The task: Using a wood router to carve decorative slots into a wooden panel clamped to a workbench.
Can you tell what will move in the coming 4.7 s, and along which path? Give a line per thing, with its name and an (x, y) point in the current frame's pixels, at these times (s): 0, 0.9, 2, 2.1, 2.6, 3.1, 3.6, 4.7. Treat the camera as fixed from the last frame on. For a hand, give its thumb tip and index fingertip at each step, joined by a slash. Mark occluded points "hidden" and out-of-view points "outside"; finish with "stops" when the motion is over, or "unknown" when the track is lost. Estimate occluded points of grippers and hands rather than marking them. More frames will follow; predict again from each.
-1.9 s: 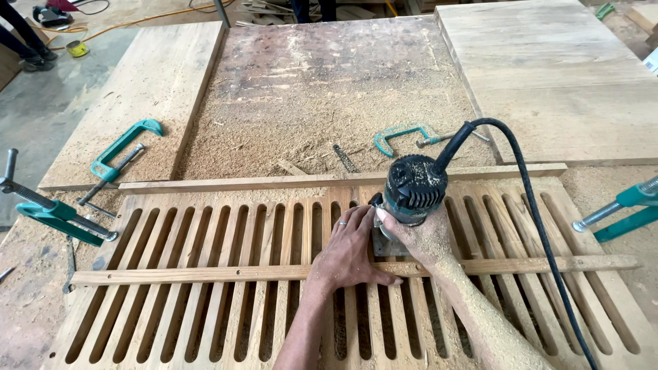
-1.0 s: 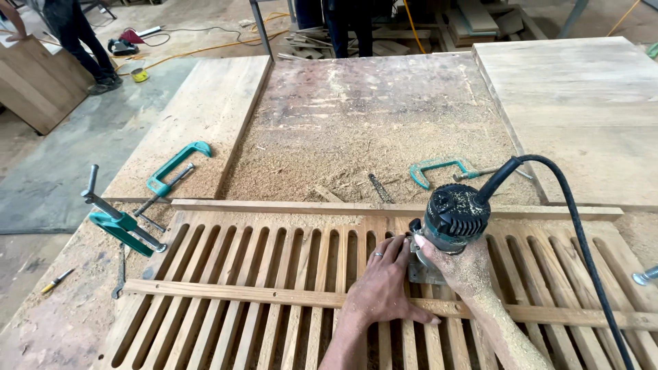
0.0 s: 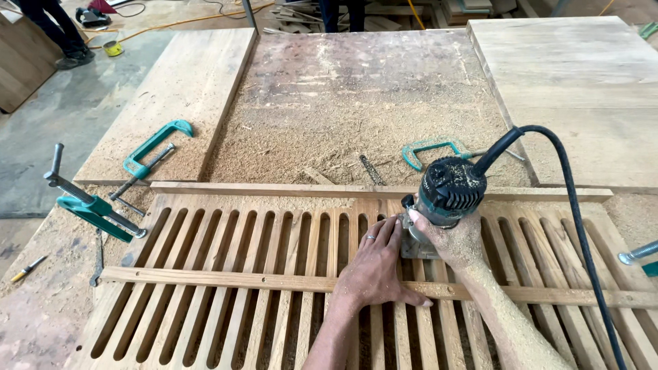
black and teal corded trim router: (446, 201) (446, 184) (445, 182) (446, 182) (447, 193) (454, 222) (453, 222) (450, 202)
left hand: (427, 310)/(400, 219) (428, 307)/(400, 224) (428, 309)/(401, 222) (428, 308)/(403, 221) (433, 308)/(408, 232) (422, 300)/(412, 263) (425, 300)/(413, 264) (379, 289)/(357, 282)
right hand: (413, 213)/(426, 193) (406, 194)/(422, 173) (406, 192)/(431, 167) (410, 192)/(435, 167) (416, 203)/(444, 175) (423, 232)/(438, 216) (423, 234)/(439, 217) (417, 216)/(426, 203)

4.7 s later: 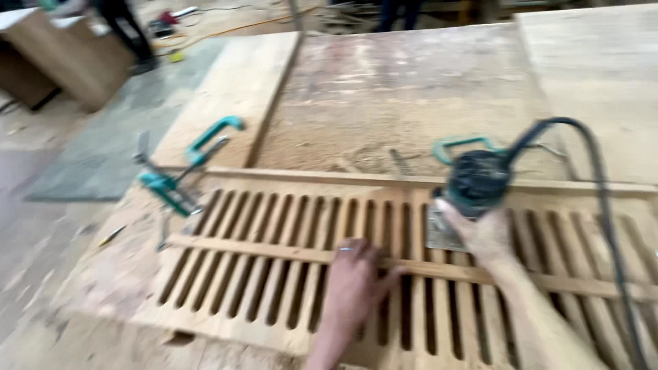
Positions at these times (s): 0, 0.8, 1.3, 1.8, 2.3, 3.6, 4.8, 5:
black and teal corded trim router: (474, 193) (475, 204) (476, 208) (480, 216) (472, 191) (473, 173) (485, 215) (483, 214)
left hand: (401, 270)/(380, 262) (469, 300)/(462, 263) (447, 290)/(422, 228) (452, 291)/(433, 227) (455, 291)/(430, 222) (456, 289)/(436, 220) (452, 301)/(434, 247) (455, 298)/(432, 240)
right hand: (440, 205)/(451, 194) (445, 214)/(458, 209) (444, 218)/(467, 197) (448, 229)/(467, 207) (441, 201)/(464, 179) (436, 183)/(460, 160) (446, 223)/(462, 204) (448, 221)/(464, 204)

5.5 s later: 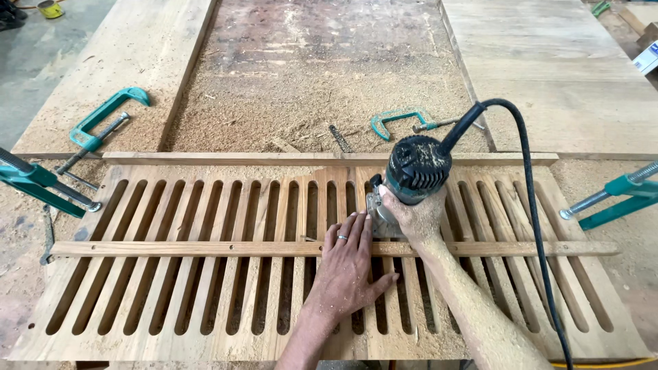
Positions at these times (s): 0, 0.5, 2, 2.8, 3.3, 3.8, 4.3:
black and teal corded trim router: (412, 180) (405, 150) (413, 167) (402, 149) (396, 142) (385, 142) (372, 142)
left hand: (397, 273)/(370, 215) (397, 273)/(376, 221) (384, 240)/(369, 202) (387, 218)/(373, 191) (392, 201)/(377, 187) (380, 193)/(372, 190) (367, 202)/(357, 193)
right hand: (380, 185)/(386, 175) (375, 154)/(385, 144) (382, 178)/(408, 149) (372, 153)/(391, 142) (364, 137)/(386, 128) (359, 149)/(368, 154) (344, 138)/(363, 130)

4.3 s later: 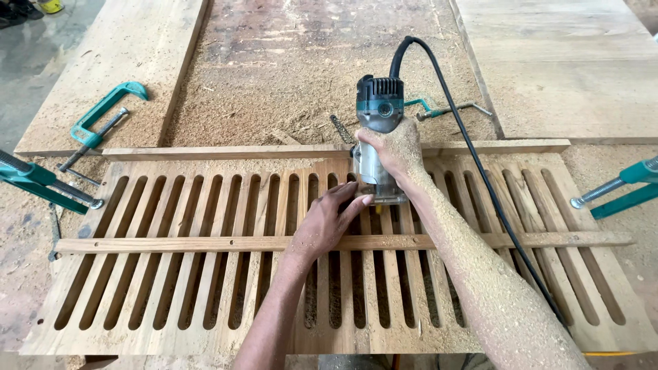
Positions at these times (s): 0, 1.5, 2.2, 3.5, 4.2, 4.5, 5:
black and teal corded trim router: (379, 134) (390, 153) (392, 142) (392, 135) (395, 136) (396, 135) (395, 143)
left hand: (375, 196)/(365, 186) (370, 221)/(355, 184) (368, 204)/(354, 174) (366, 195)/(357, 165) (373, 204)/(361, 165) (371, 205)/(362, 170) (382, 224)/(361, 181)
right hand: (351, 130)/(370, 121) (354, 165)/(379, 141) (363, 155)/(383, 131) (353, 147)/(381, 117) (362, 142)/(375, 125) (359, 147)/(384, 122) (358, 152)/(392, 122)

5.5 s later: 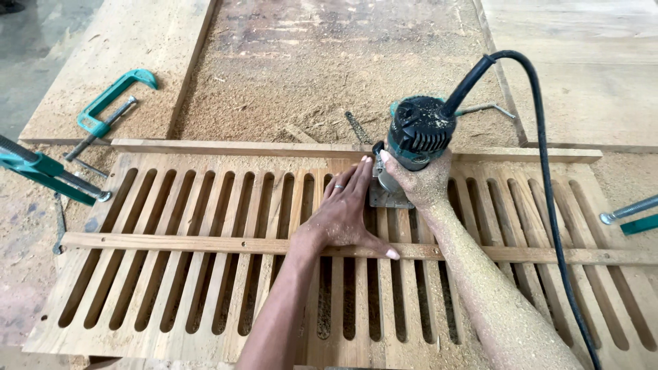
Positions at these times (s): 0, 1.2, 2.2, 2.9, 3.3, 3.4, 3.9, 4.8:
black and teal corded trim router: (414, 145) (409, 163) (411, 169) (408, 154) (413, 169) (413, 170) (412, 166) (415, 182)
left hand: (400, 265)/(368, 162) (389, 261)/(379, 170) (388, 268)/(375, 178) (391, 273)/(374, 172) (388, 270)/(374, 173) (388, 268)/(375, 174) (386, 273)/(375, 174) (389, 270)/(377, 185)
right hand: (377, 157)/(406, 129) (376, 170)/(411, 139) (376, 176)/(414, 146) (377, 161)/(408, 135) (377, 177)/(413, 147) (377, 179)/(410, 150) (378, 174)/(410, 146) (377, 193)/(405, 167)

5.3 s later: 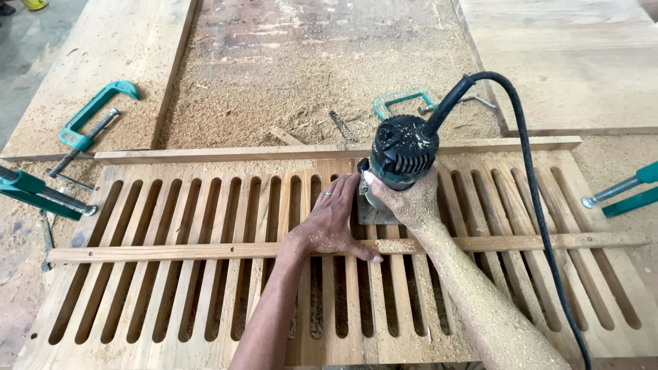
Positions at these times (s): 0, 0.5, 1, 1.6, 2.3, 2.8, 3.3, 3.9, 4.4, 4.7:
black and teal corded trim router: (398, 163) (403, 179) (401, 170) (395, 170) (405, 179) (403, 188) (406, 186) (403, 186) (403, 185) (403, 180)
left hand: (381, 267)/(363, 174) (380, 269)/(365, 181) (379, 268)/(364, 179) (409, 289)/(408, 243) (377, 277)/(365, 190) (368, 283)/(361, 195) (371, 281)/(366, 201) (379, 270)/(363, 198) (383, 268)/(363, 198) (385, 269)/(366, 193)
right hand: (364, 180)/(399, 144) (363, 212)/(389, 159) (366, 185)/(391, 154) (367, 180)/(382, 167) (374, 188)/(391, 166) (374, 200)/(380, 181) (381, 193)/(388, 176) (370, 205)/(404, 172) (370, 201)/(396, 172) (367, 194)/(398, 164)

